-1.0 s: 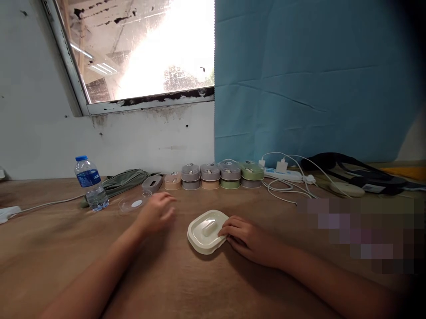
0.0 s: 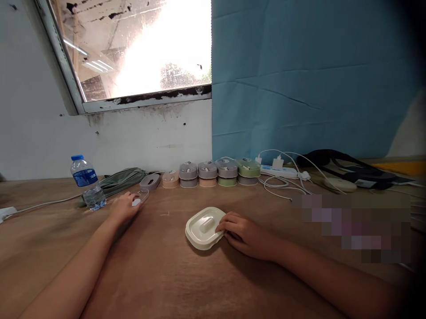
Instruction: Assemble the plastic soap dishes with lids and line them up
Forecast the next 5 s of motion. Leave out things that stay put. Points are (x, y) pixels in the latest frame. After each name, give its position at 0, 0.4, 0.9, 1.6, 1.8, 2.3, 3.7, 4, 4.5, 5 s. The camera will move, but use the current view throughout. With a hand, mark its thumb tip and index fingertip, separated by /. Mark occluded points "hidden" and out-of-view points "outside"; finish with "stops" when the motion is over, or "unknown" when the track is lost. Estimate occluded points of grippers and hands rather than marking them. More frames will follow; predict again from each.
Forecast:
cream soap dish tray: (205, 228) (206, 227) (206, 227) (206, 218) (212, 203) (208, 210) (168, 182) stops
pink soap dish body: (170, 182) (170, 182) (171, 181) (182, 199) (191, 215) (215, 228) (215, 218) (216, 217) (212, 220) (205, 221)
clear soap dish lid: (170, 175) (170, 175) (171, 176) (182, 192) hidden hidden (219, 204) (220, 203) (214, 204) (206, 209)
left hand: (142, 201)/(139, 197) (171, 198)/(171, 187) (171, 189)/(170, 178) (184, 214)/(183, 202) (195, 225)/(196, 202) (193, 221)/(205, 216) (168, 190)/(172, 186) (166, 189)/(171, 183) (206, 229)/(217, 216) (201, 227)/(204, 204)
right hand: (227, 234)/(216, 234) (228, 234)/(217, 233) (229, 235)/(217, 233) (231, 227)/(219, 226) (234, 217)/(223, 213) (230, 220)/(218, 212) (233, 227)/(219, 216) (233, 228)/(219, 216) (235, 236)/(214, 215) (233, 236)/(215, 225)

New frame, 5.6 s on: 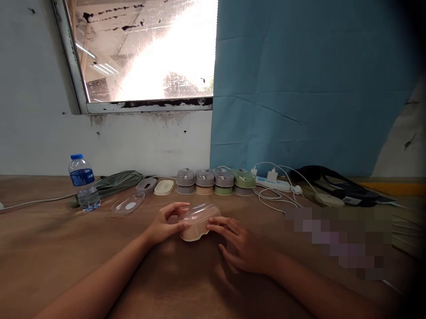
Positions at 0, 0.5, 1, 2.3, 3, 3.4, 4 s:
pink soap dish body: (198, 229) (201, 241) (201, 241) (201, 240) (202, 241) (207, 237) (207, 219)
clear soap dish lid: (199, 214) (180, 213) (181, 214) (133, 200) stops
left hand: (188, 225)/(189, 207) (167, 203)/(168, 201) (175, 225)/(176, 227) (132, 209)/(134, 208) (136, 207)/(136, 202) (205, 266)/(213, 244) (208, 231)/(208, 225)
right hand: (225, 245)/(207, 228) (224, 255)/(209, 248) (224, 253)/(209, 249) (224, 254)/(211, 249) (224, 253)/(210, 249) (226, 253)/(212, 245) (225, 244)/(215, 239)

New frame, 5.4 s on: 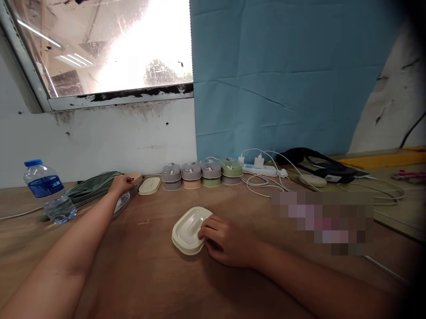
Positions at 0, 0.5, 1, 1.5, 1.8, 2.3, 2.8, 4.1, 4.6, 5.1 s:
pink soap dish body: (134, 179) (133, 181) (134, 180) (133, 180) (133, 180) (133, 180) hidden (135, 181) (127, 183) (127, 183)
cream soap dish tray: (192, 230) (193, 230) (192, 230) (192, 230) (192, 229) (192, 230) (192, 230) (193, 231) (192, 228) (142, 179)

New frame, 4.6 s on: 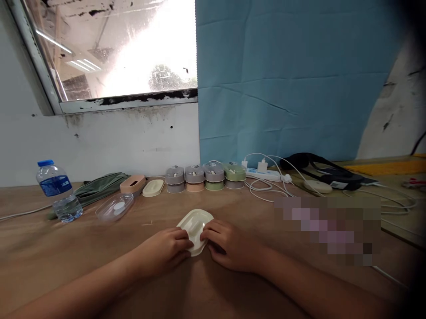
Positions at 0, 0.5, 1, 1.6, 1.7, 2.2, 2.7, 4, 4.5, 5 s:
cream soap dish tray: (196, 230) (146, 181) (156, 183) (151, 186) stops
grey soap dish body: (174, 176) (174, 176) (174, 176) (176, 175) (177, 175) (178, 203) (187, 236) (186, 243) stops
clear soap dish lid: (174, 170) (174, 170) (174, 170) (176, 170) (176, 170) (177, 198) (189, 222) (189, 228) (187, 226) (173, 212)
left hand: (189, 254)/(196, 253) (150, 190)/(150, 192) (154, 189)/(155, 191) (181, 180)/(170, 167) (183, 179)/(171, 168) (176, 206)/(168, 195) (179, 253)/(179, 219) (171, 260)/(177, 225) (182, 248)/(177, 222) (163, 207)/(167, 215)
right hand: (213, 247)/(201, 242) (215, 247)/(205, 247) (214, 247)/(205, 247) (214, 247)/(205, 247) (214, 247)/(206, 248) (215, 247)/(200, 231) (214, 245)/(199, 242) (214, 262)/(197, 260) (211, 265)/(199, 265) (212, 259)/(200, 261)

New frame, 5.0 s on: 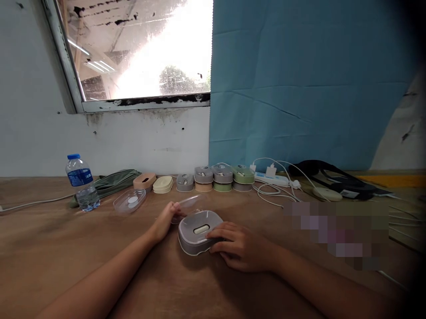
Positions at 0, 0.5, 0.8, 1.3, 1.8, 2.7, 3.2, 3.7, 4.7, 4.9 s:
grey soap dish body: (200, 233) (200, 233) (199, 234) (199, 233) (199, 233) (199, 233) (199, 233) (199, 233) (200, 218) (199, 215)
clear soap dish lid: (186, 208) (173, 207) (173, 204) (175, 205) (134, 188) (134, 196) (134, 197) (133, 197) (130, 198) (130, 198)
cream soap dish tray: (201, 229) (201, 230) (201, 230) (201, 230) (201, 230) (201, 229) (200, 230) (200, 230) (202, 241) (203, 241)
left hand: (177, 202)/(179, 211) (161, 196)/(159, 198) (170, 204)/(166, 200) (172, 215)/(173, 216) (146, 194)/(146, 195) (136, 201)/(136, 202) (138, 201)/(138, 202) (139, 199)/(136, 196) (189, 233)/(192, 227) (187, 226)/(190, 219)
right hand: (223, 252)/(212, 253) (223, 253)/(213, 254) (223, 253)/(214, 255) (223, 252)/(215, 255) (223, 251)/(214, 255) (223, 252)/(215, 255) (224, 252)/(214, 256) (224, 252)/(215, 255) (222, 243)/(212, 242) (221, 245)/(212, 245)

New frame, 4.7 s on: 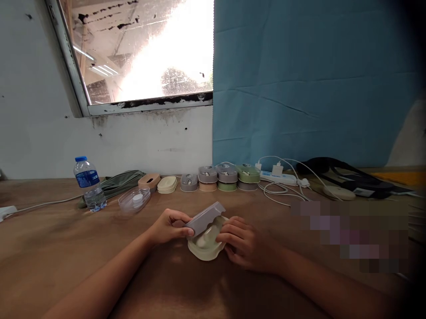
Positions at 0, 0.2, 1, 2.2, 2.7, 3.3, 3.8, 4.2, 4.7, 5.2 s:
grey soap dish body: (205, 218) (204, 214) (151, 175) stops
cream soap dish tray: (208, 241) (209, 241) (212, 236) (201, 227) (175, 199) (170, 174) (172, 181) (168, 181) stops
grey soap dish body: (189, 184) (189, 184) (189, 184) (189, 184) (189, 184) (189, 184) (189, 184) (190, 184) (195, 220) (205, 229)
clear soap dish lid: (189, 178) (189, 178) (189, 178) (189, 178) (189, 178) (189, 178) (189, 178) (190, 178) (194, 211) (192, 206)
left hand: (194, 233)/(197, 226) (192, 225)/(195, 219) (149, 180)/(148, 177) (201, 247)/(207, 243) (176, 212)/(179, 208) (169, 180)/(170, 180) (170, 183)/(170, 181) (189, 193)/(190, 182) (194, 228)/(182, 215) (190, 212)/(181, 211)
right hand: (228, 243)/(218, 242) (227, 245)/(218, 245) (227, 247)/(219, 248) (227, 241)/(213, 239) (229, 242)/(218, 244) (230, 244)/(218, 245) (230, 244)/(219, 245) (230, 244)/(219, 245) (229, 240)/(214, 229) (230, 243)/(212, 230)

